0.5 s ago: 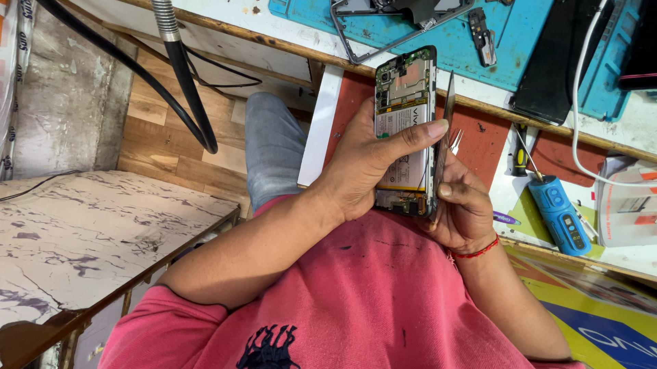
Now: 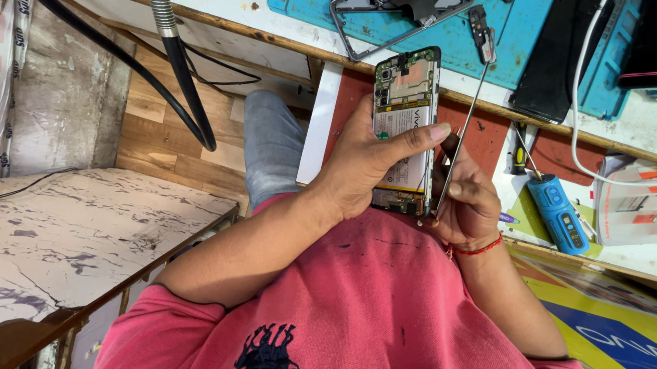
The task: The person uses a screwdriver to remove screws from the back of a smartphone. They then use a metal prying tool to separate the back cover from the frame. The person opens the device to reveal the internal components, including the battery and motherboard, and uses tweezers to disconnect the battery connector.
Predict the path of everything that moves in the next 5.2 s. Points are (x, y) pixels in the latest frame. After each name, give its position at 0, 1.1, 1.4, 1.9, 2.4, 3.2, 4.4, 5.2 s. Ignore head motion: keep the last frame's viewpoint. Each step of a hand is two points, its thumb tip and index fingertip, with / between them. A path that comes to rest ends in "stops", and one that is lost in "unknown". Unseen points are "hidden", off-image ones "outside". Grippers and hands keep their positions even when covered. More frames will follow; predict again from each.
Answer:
opened smartphone with exposed battery: (404, 133) (401, 129) (403, 129) (400, 130) (395, 130) (412, 257) (410, 240) (423, 240)
replacement LCD screen with green film and black back: (460, 144) (446, 142) (432, 137) (437, 143) (455, 137) (474, 313) (479, 289) (464, 288)
left hand: (434, 134)/(416, 102) (430, 130)/(411, 97) (432, 127)/(413, 99) (429, 125)/(411, 99) (424, 126)/(403, 98) (461, 334)/(364, 307) (414, 285)/(426, 314) (413, 340)/(448, 330)
right hand: (456, 189)/(432, 129) (447, 183)/(416, 144) (436, 178)/(408, 142) (439, 184)/(414, 135) (447, 180)/(439, 142) (465, 303)/(487, 293) (483, 271)/(498, 256) (471, 269)/(488, 254)

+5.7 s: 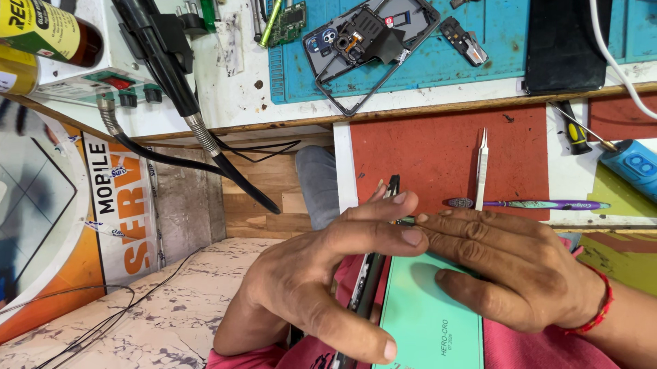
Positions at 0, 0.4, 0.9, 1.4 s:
opened smartphone with exposed battery: (369, 275) (340, 206) (363, 156) (369, 147)
replacement LCD screen with green film and black back: (432, 305) (436, 167) (399, 126) (392, 135)
left hand: (378, 359)/(379, 352) (370, 258)/(357, 157) (353, 138)/(379, 116) (354, 129)/(388, 123)
right hand: (449, 285)/(448, 267) (448, 208)/(436, 180) (427, 175)/(397, 126) (417, 176)/(388, 120)

